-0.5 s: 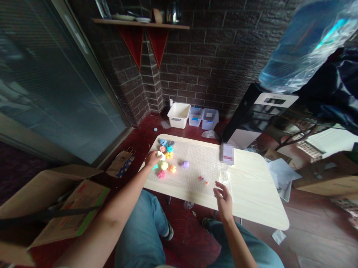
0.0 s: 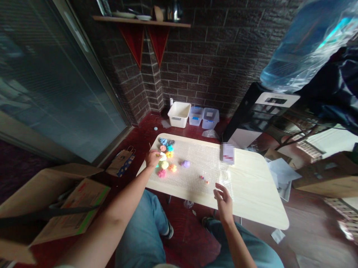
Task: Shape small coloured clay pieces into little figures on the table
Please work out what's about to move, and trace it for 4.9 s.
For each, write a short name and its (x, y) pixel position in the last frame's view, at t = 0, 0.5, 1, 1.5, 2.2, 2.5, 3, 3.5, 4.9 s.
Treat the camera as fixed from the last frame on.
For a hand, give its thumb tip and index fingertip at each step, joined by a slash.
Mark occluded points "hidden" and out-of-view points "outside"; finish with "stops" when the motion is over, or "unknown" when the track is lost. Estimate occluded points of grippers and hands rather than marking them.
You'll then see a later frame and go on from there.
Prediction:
pale green clay lump: (163, 156) (163, 152) (179, 176) (183, 194) (184, 202) (185, 203) (185, 210) (186, 207) hidden
left hand: (162, 152)/(160, 150) (161, 148)/(163, 149) (184, 174)/(183, 169) (189, 185)/(191, 184) (191, 190)/(192, 195) (193, 194)/(195, 196) (195, 203)/(198, 204) (195, 200)/(198, 200) (178, 156)/(176, 152)
right hand: (215, 190)/(215, 186) (214, 188)/(214, 185) (192, 178)/(190, 175) (190, 189)/(188, 182) (195, 196)/(190, 195) (196, 198)/(193, 197) (201, 206)/(196, 207) (199, 203)/(195, 202) (217, 182)/(215, 173)

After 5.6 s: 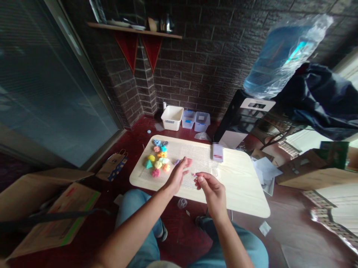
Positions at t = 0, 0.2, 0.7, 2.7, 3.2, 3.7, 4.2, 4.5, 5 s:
left hand: (186, 158)/(192, 161) (192, 167)/(204, 172) (182, 172)/(189, 160) (187, 175)/(201, 163) (190, 173)/(206, 163) (181, 176)/(191, 161) (188, 175)/(199, 162) (184, 175)/(194, 161) (188, 167)/(204, 157)
right hand: (198, 177)/(195, 175) (191, 187)/(185, 180) (174, 184)/(178, 162) (176, 200)/(188, 170) (182, 192)/(193, 165) (171, 205)/(180, 173) (178, 198)/(186, 167) (173, 196)/(182, 166) (185, 184)/(193, 157)

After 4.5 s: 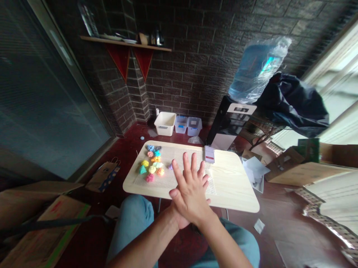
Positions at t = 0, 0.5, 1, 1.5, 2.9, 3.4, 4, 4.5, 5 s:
left hand: (175, 173)/(185, 160) (178, 165)/(193, 156) (174, 166)/(184, 155) (192, 178)/(201, 170) (180, 171)/(191, 159) (172, 172)/(180, 158) (178, 170)/(188, 156) (173, 166)/(183, 153) (182, 165)/(194, 154)
right hand: (166, 192)/(172, 164) (176, 180)/(182, 155) (165, 195)/(169, 167) (198, 170)/(189, 158) (163, 195)/(164, 168) (164, 187)/(166, 163) (168, 186)/(170, 162) (168, 185)/(171, 161) (174, 178)/(177, 155)

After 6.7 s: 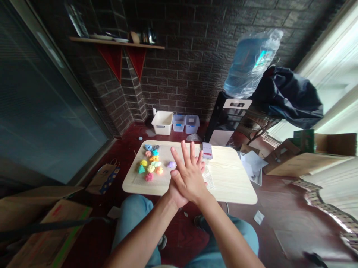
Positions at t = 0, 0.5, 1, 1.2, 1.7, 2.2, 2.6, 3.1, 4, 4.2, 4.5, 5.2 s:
small pale green clay ball: hidden hidden hidden hidden (187, 177) hidden hidden hidden hidden hidden (184, 175) (181, 172)
right hand: (170, 173)/(172, 151) (171, 173)/(172, 151) (170, 175)/(171, 152) (171, 167)/(172, 146) (199, 154)/(195, 139) (170, 173)/(169, 153) (176, 167)/(176, 149) (171, 172)/(172, 151) (177, 171)/(177, 152) (177, 168)/(177, 151) (202, 155)/(195, 145) (184, 175)/(184, 169)

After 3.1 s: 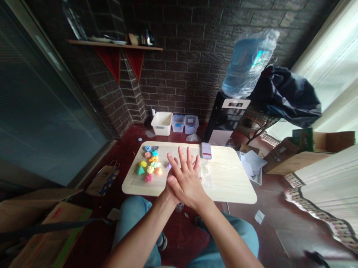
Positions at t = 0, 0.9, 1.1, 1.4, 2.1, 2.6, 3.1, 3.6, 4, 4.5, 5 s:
small pale green clay ball: hidden hidden hidden (183, 176) (180, 173) (179, 174) (192, 166) hidden hidden hidden hidden
left hand: (175, 159)/(190, 151) (180, 161)/(194, 153) (182, 161)/(193, 153) (182, 161)/(194, 157) (175, 157)/(188, 152) (173, 157)/(188, 153) (168, 158)/(179, 154) (163, 165)/(172, 161) (162, 166)/(171, 162) (163, 167)/(171, 164) (165, 169)/(171, 167)
right hand: (169, 173)/(170, 152) (175, 172)/(175, 153) (176, 168)/(175, 151) (200, 155)/(193, 146) (182, 176)/(182, 170) (181, 174)/(180, 171) (192, 168)/(191, 167) (190, 175)/(189, 176) (190, 177)/(189, 176) (190, 177)/(189, 176) (190, 176)/(193, 170)

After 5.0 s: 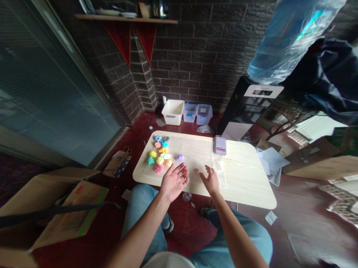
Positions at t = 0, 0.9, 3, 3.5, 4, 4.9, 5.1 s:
orange-yellow clay lump: (164, 150) (164, 150) (164, 150) (165, 150) (163, 149) (174, 151) (176, 153)
left hand: (176, 165)/(183, 164) (158, 166)/(160, 166) unknown
right hand: (202, 172)/(205, 166) (219, 181)/(220, 177) (218, 177)/(220, 174) (216, 177)/(218, 175) (214, 177)/(215, 176) (183, 160)/(184, 156) (183, 159)/(183, 155)

